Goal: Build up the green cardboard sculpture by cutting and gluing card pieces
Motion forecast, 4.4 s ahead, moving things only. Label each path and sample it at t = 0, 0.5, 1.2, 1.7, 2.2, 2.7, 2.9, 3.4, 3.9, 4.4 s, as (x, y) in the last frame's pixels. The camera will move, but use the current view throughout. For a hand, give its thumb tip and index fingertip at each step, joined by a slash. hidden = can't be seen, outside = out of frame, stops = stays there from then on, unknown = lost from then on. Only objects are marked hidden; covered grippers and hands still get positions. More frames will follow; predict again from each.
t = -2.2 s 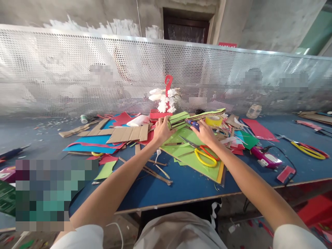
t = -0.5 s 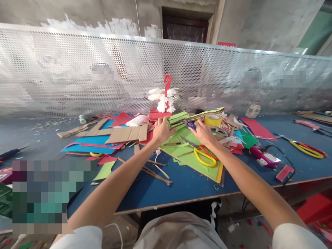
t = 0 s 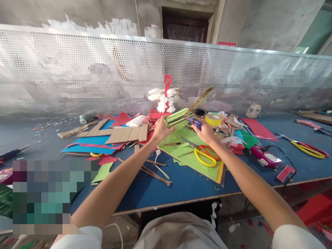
green cardboard sculpture: (184, 113) (183, 112) (184, 113) (183, 112) (185, 112) (181, 109) (178, 107) (179, 111) (181, 113) (183, 115)
blue glue gun: (196, 122) (193, 123) (192, 124) (196, 122) (191, 126) (200, 127) (201, 126) (198, 130) stops
left hand: (176, 127)/(168, 116) (174, 127)/(167, 116) (176, 127)/(168, 116) (175, 125)/(167, 115) (177, 126)/(170, 116) (174, 124)/(165, 115) (171, 122)/(163, 115) (170, 124)/(163, 116) (172, 127)/(165, 116) (174, 130)/(167, 117)
right hand: (193, 125)/(194, 125) (191, 126)/(194, 126) (190, 127)/(192, 127) (193, 125)/(196, 126) (189, 129)/(191, 127) (195, 130)/(197, 130) (196, 131)/(200, 131) (195, 136)/(202, 136) (174, 144)/(170, 145) (177, 124)/(171, 125)

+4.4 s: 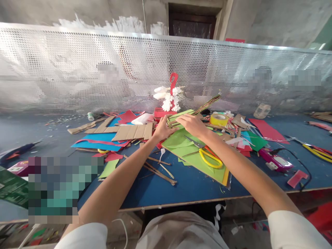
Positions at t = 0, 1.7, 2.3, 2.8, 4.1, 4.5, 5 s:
green cardboard sculpture: (189, 114) (191, 119) (185, 119) (183, 122) (179, 125) stops
green paper strip: (179, 120) (184, 128) (174, 131) (168, 137) stops
left hand: (179, 129)/(173, 116) (179, 125)/(176, 116) (174, 129)/(176, 116) (171, 133)/(173, 121) (167, 133)/(172, 122) (162, 135)/(169, 121) (157, 136)/(167, 123)
right hand: (182, 123)/(176, 124) (193, 120)/(195, 120) (182, 126)/(184, 127) (179, 129)/(181, 130) stops

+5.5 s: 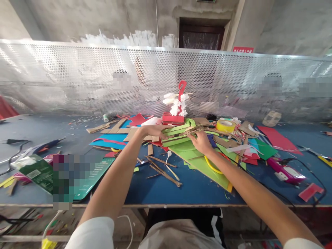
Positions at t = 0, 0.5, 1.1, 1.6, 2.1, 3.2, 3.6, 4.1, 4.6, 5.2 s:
left hand: (167, 140)/(176, 125) (166, 139)/(177, 124) (161, 129)/(169, 121) (161, 117)/(165, 115) (175, 137)/(181, 125) (176, 135)/(178, 125) (166, 137)/(167, 128) (173, 134)/(171, 126) stops

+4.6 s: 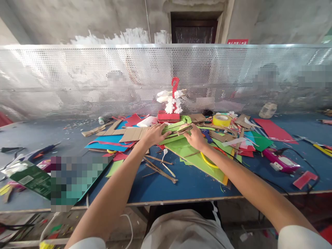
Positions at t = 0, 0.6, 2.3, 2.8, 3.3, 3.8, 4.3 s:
green cardboard sculpture: (179, 127) (180, 127) hidden (179, 111) stops
blue glue gun: (205, 133) (205, 133) (205, 133) (205, 133) (205, 133) (216, 135) (214, 133)
green paper strip: (171, 139) (171, 139) hidden (176, 126) stops
left hand: (168, 132)/(168, 125) (170, 132)/(168, 126) (163, 135)/(164, 135) (166, 134)/(169, 129) (165, 131)/(166, 123) stops

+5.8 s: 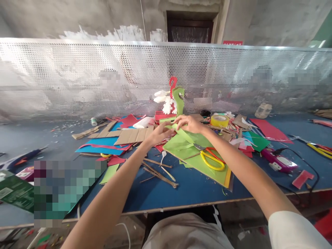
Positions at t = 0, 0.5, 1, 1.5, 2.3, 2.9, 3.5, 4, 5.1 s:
green cardboard sculpture: (178, 113) (178, 115) (177, 120) (176, 122) (176, 123) (178, 121) (179, 120) (180, 109) (178, 114)
tapered green paper strip: (173, 127) (168, 122) (167, 123) (167, 121) (168, 123) (160, 128) (156, 152) (152, 153) (164, 119)
left hand: (174, 131)/(172, 126) (169, 126)/(167, 126) (163, 127)/(162, 128) (161, 128)/(160, 128) (163, 129)/(165, 128) (155, 128)/(156, 123) (152, 141)/(155, 140) (160, 149)/(159, 145) (159, 121)/(159, 122)
right hand: (179, 128)/(177, 131) (180, 119)/(178, 116) (176, 122)/(176, 120) (176, 124)/(175, 123) (174, 125)/(174, 122) (176, 124)/(177, 122) (176, 122)/(177, 119) (174, 102)/(176, 98) (177, 113)/(178, 109)

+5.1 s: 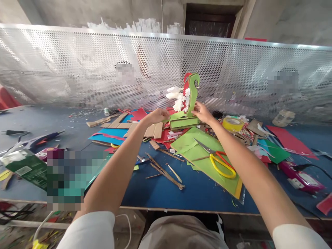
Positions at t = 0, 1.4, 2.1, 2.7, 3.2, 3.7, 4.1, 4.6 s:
tapered green paper strip: (175, 116) (177, 117) (177, 117) (177, 117) (176, 116) (177, 116) (178, 116) (178, 109)
right hand: (188, 111)/(190, 107) (188, 122)/(179, 117) (189, 123)/(179, 119) (188, 123)/(179, 119) (187, 121)/(178, 117) (194, 122)/(191, 121) (204, 151)/(201, 144) (193, 124)/(193, 112)

